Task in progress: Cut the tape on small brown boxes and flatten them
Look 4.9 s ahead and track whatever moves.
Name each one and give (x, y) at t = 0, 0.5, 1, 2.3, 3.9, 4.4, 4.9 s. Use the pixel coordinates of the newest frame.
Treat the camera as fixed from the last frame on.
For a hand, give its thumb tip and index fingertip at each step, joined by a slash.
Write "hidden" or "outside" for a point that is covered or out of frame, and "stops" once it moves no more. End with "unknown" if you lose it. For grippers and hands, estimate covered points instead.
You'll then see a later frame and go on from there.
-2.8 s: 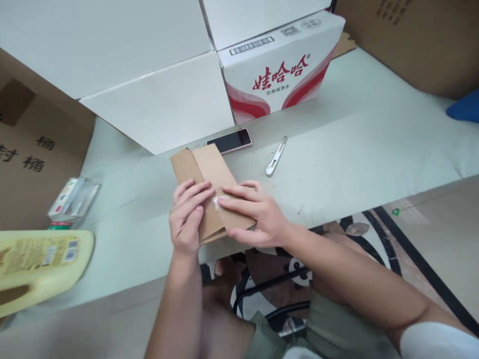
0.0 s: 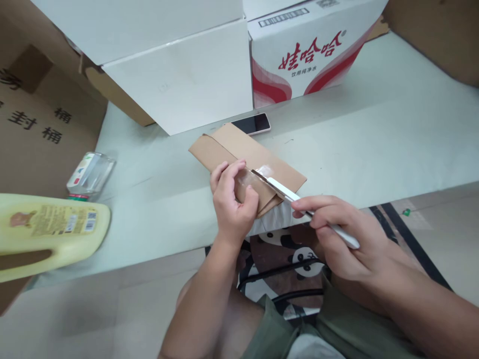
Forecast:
small brown cardboard box: (249, 168) (248, 167) (248, 166) (244, 164) (243, 164) (229, 166) (216, 169)
white utility knife: (303, 207) (318, 223) (305, 220) (296, 214) (372, 204) (304, 158) (307, 156)
left hand: (246, 188)/(247, 166) (243, 187)/(246, 164) (243, 187)/(246, 165) (242, 184)/(243, 164) (239, 183)/(243, 181) (221, 186)/(219, 185) (175, 187)/(178, 183)
right hand: (312, 225)/(310, 237) (325, 240)/(321, 252) (313, 242)/(310, 256) (290, 231)/(281, 234) (368, 245)/(337, 217) (282, 172)/(285, 166) (259, 192)/(254, 166)

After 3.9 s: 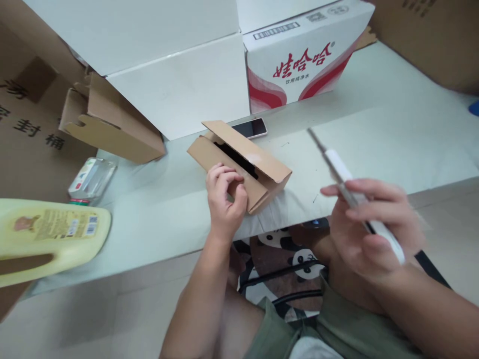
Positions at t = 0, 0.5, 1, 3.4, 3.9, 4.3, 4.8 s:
small brown cardboard box: (241, 167) (228, 169) (215, 172) (227, 192) (227, 189) (235, 189) (234, 191)
white utility knife: (358, 199) (299, 160) (301, 157) stops
left hand: (238, 185)/(241, 183) (221, 187)/(218, 187) (177, 190)/(179, 186) (153, 180)/(171, 184) unknown
right hand: (357, 238)/(329, 213) (280, 174)/(282, 168) (257, 193)/(252, 169) (286, 176)/(284, 172) (289, 170)/(289, 168) (306, 156)/(297, 160) (290, 167)/(292, 161)

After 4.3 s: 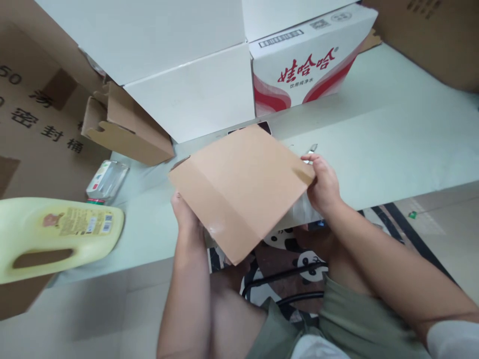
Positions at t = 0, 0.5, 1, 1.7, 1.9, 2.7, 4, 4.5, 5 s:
small brown cardboard box: (241, 189) (240, 192) (241, 173) (252, 158) (254, 163) (235, 177) outside hidden hidden
right hand: (310, 157)/(301, 161) (294, 168)/(296, 162) (299, 174)/(293, 164) (303, 162)/(295, 170) (298, 162)/(295, 164) (294, 171)/(292, 166) (467, 129)/outside (346, 142)/(348, 134) (300, 143)/(293, 143)

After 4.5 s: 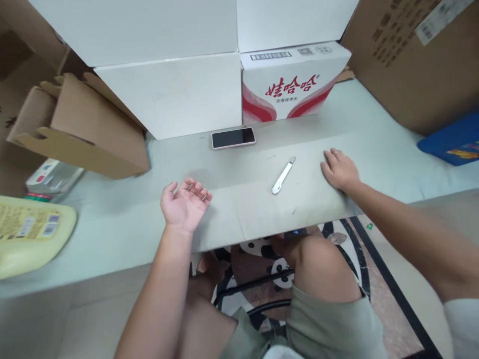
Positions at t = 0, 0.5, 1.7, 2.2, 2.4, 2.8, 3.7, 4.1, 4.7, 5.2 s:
small brown cardboard box: (84, 130) (84, 130) (199, 194) (234, 172) (240, 171) (236, 180) (232, 162) (234, 164) (251, 178) (234, 185)
left hand: (176, 181)/(188, 185) (111, 194)/(132, 198) (139, 198)/(163, 184) (194, 181)/(174, 174) (200, 182)/(185, 176) (199, 188)/(198, 173) (168, 181)/(178, 175) (204, 183)/(217, 183) (233, 206)/(235, 217) (218, 198)/(226, 182)
right hand: (322, 160)/(324, 153) (282, 156)/(275, 155) (263, 193)/(260, 176) (272, 194)/(271, 168) (272, 189)/(281, 157) (276, 188)/(273, 174) (269, 203)/(275, 162) (268, 204)/(273, 165) (285, 192)/(272, 182) (271, 189)/(257, 183)

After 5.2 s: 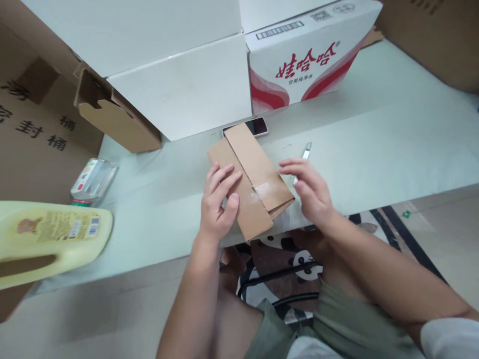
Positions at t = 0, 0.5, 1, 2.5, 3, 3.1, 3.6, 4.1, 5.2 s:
white utility knife: (304, 160) (306, 161) (344, 212) (299, 228) (308, 238) (308, 234) (303, 165) (297, 171) (297, 171)
small brown cardboard box: (251, 179) (254, 176) (254, 175) (255, 171) (257, 172) (255, 171) (247, 175) (225, 179) (238, 187)
left hand: (235, 194)/(240, 177) (243, 191)/(246, 173) (245, 192)/(250, 171) (251, 189)/(254, 170) (249, 190)/(254, 170) (249, 190)/(253, 170) (237, 191)/(239, 172) unknown
right hand: (291, 181)/(274, 175) (296, 180)/(302, 170) (340, 245)/(338, 234) (317, 252)/(301, 259) (324, 254)/(310, 262) (337, 263)/(321, 272) (295, 179)/(296, 174) (275, 192)/(266, 182) (302, 173)/(291, 167)

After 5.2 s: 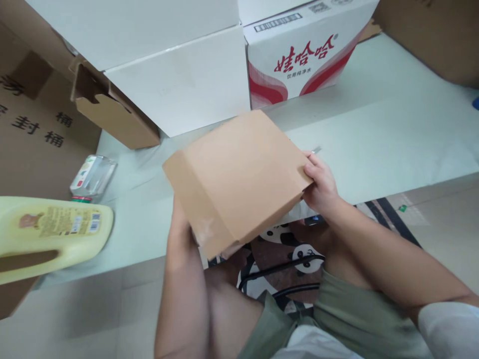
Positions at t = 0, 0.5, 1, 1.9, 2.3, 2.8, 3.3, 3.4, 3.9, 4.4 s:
small brown cardboard box: (238, 182) (226, 180) (219, 175) (424, 105) outside (368, 57) stops
small brown cardboard box: (115, 110) (115, 110) (115, 110) (115, 110) (115, 110) (115, 110) (115, 110) (115, 110) (99, 156) (213, 191)
right hand: (301, 164)/(290, 159) (300, 164)/(285, 160) (284, 165)/(286, 161) (440, 170)/(455, 178) (451, 52)/(455, 63) (332, 157)/(324, 146) (233, 144)/(233, 127) (196, 152)/(202, 147) (109, 164)/(108, 166) (265, 184)/(264, 176)

